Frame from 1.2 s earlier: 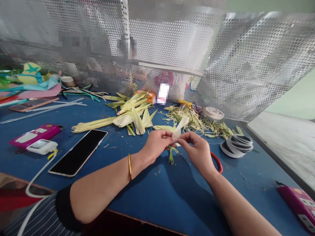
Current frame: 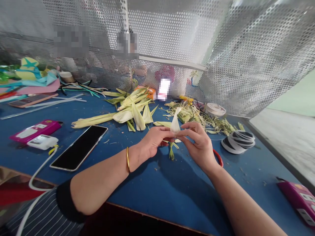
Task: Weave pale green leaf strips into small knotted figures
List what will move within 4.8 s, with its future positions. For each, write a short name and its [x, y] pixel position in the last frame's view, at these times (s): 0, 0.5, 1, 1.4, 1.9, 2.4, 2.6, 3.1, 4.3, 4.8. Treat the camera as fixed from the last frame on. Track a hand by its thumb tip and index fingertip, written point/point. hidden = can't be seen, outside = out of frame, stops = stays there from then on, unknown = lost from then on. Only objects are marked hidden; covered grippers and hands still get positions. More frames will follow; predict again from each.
pale corn husk strip: [175, 123] [177, 125] [184, 126] [186, 124] [184, 126] [179, 124] stops

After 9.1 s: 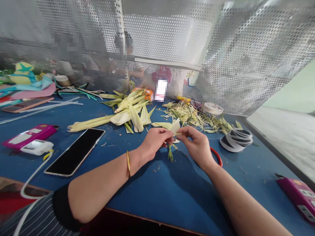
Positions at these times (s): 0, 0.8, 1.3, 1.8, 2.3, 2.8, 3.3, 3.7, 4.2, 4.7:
pale corn husk strip: [175, 128] [177, 129] [177, 128] [175, 128] [174, 129] [176, 130] [178, 133] [177, 133] [175, 132] [177, 134]
right hand: [178, 135]/[178, 135] [178, 134]/[178, 138] [179, 134]/[180, 134] [179, 134]/[178, 137] [178, 136]/[175, 137] [179, 135]/[177, 136] [178, 134]/[184, 128] [178, 134]/[183, 130] [179, 134]/[178, 137] [180, 134]/[181, 135]

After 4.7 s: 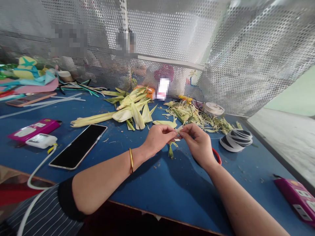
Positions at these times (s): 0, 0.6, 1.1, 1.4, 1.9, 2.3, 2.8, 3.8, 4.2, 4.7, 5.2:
small knotted green leaf figure: [171, 147] [171, 147] [171, 147] [171, 147] [171, 147] [171, 147] [171, 147] [171, 147] [171, 147] [175, 129] [176, 132]
left hand: [177, 134]/[178, 136] [176, 133]/[176, 133] [178, 134]/[177, 135] [176, 132]/[176, 134] [177, 131]/[176, 134] [178, 133]/[178, 135] [177, 132]/[176, 134] [176, 133]/[176, 136] [170, 131]/[167, 134] [171, 130]/[171, 133] [178, 126]/[178, 135]

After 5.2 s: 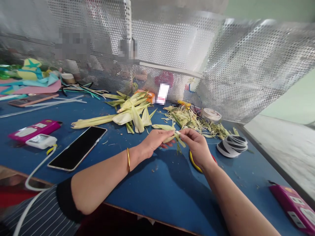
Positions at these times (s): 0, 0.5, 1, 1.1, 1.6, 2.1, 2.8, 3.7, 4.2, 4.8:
pale corn husk strip: [178, 133] [178, 133] [189, 127] [190, 126] [178, 137] [174, 139] hidden hidden hidden hidden
small knotted green leaf figure: [174, 136] [174, 138] [175, 136] [175, 136] [173, 140] [172, 141] [174, 141] [171, 145] [172, 146] [176, 139]
left hand: [176, 130]/[176, 139] [177, 136]/[178, 137] [176, 136]/[174, 138] [176, 136]/[174, 139] [177, 139]/[175, 141] [178, 140]/[175, 140] [177, 140]/[177, 140] [174, 139]/[174, 139] [174, 143]/[176, 142] [179, 139]/[178, 138]
right hand: [179, 134]/[180, 136] [179, 134]/[181, 137] [189, 129]/[190, 133] [191, 129]/[191, 131] [180, 135]/[181, 138] [178, 139]/[178, 141] [178, 139]/[178, 141] [174, 143]/[171, 143] [175, 141]/[177, 143] [179, 136]/[179, 134]

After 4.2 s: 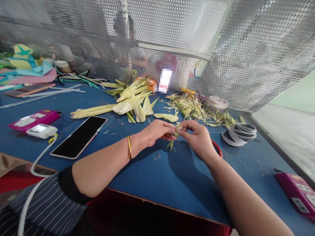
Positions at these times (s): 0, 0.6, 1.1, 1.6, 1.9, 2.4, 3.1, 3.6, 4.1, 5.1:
small knotted green leaf figure: [175, 134] [178, 127] [179, 129] [176, 129] [175, 130] [174, 131] [171, 132] [173, 130] [171, 129] [170, 126]
left hand: [176, 132]/[178, 131] [182, 127]/[180, 127] [183, 128]/[181, 127] [181, 129]/[179, 126] [181, 128]/[179, 127] [180, 130]/[178, 129] [176, 129]/[174, 131] [179, 132]/[177, 132] [176, 128]/[175, 129] [176, 127]/[175, 129]
right hand: [178, 130]/[180, 132] [182, 124]/[182, 123] [181, 125]/[180, 125] [179, 126]/[179, 126] [179, 125]/[180, 125] [179, 126]/[178, 128] [182, 131]/[173, 129] [178, 127]/[180, 135] [179, 127]/[173, 127] [179, 122]/[180, 132]

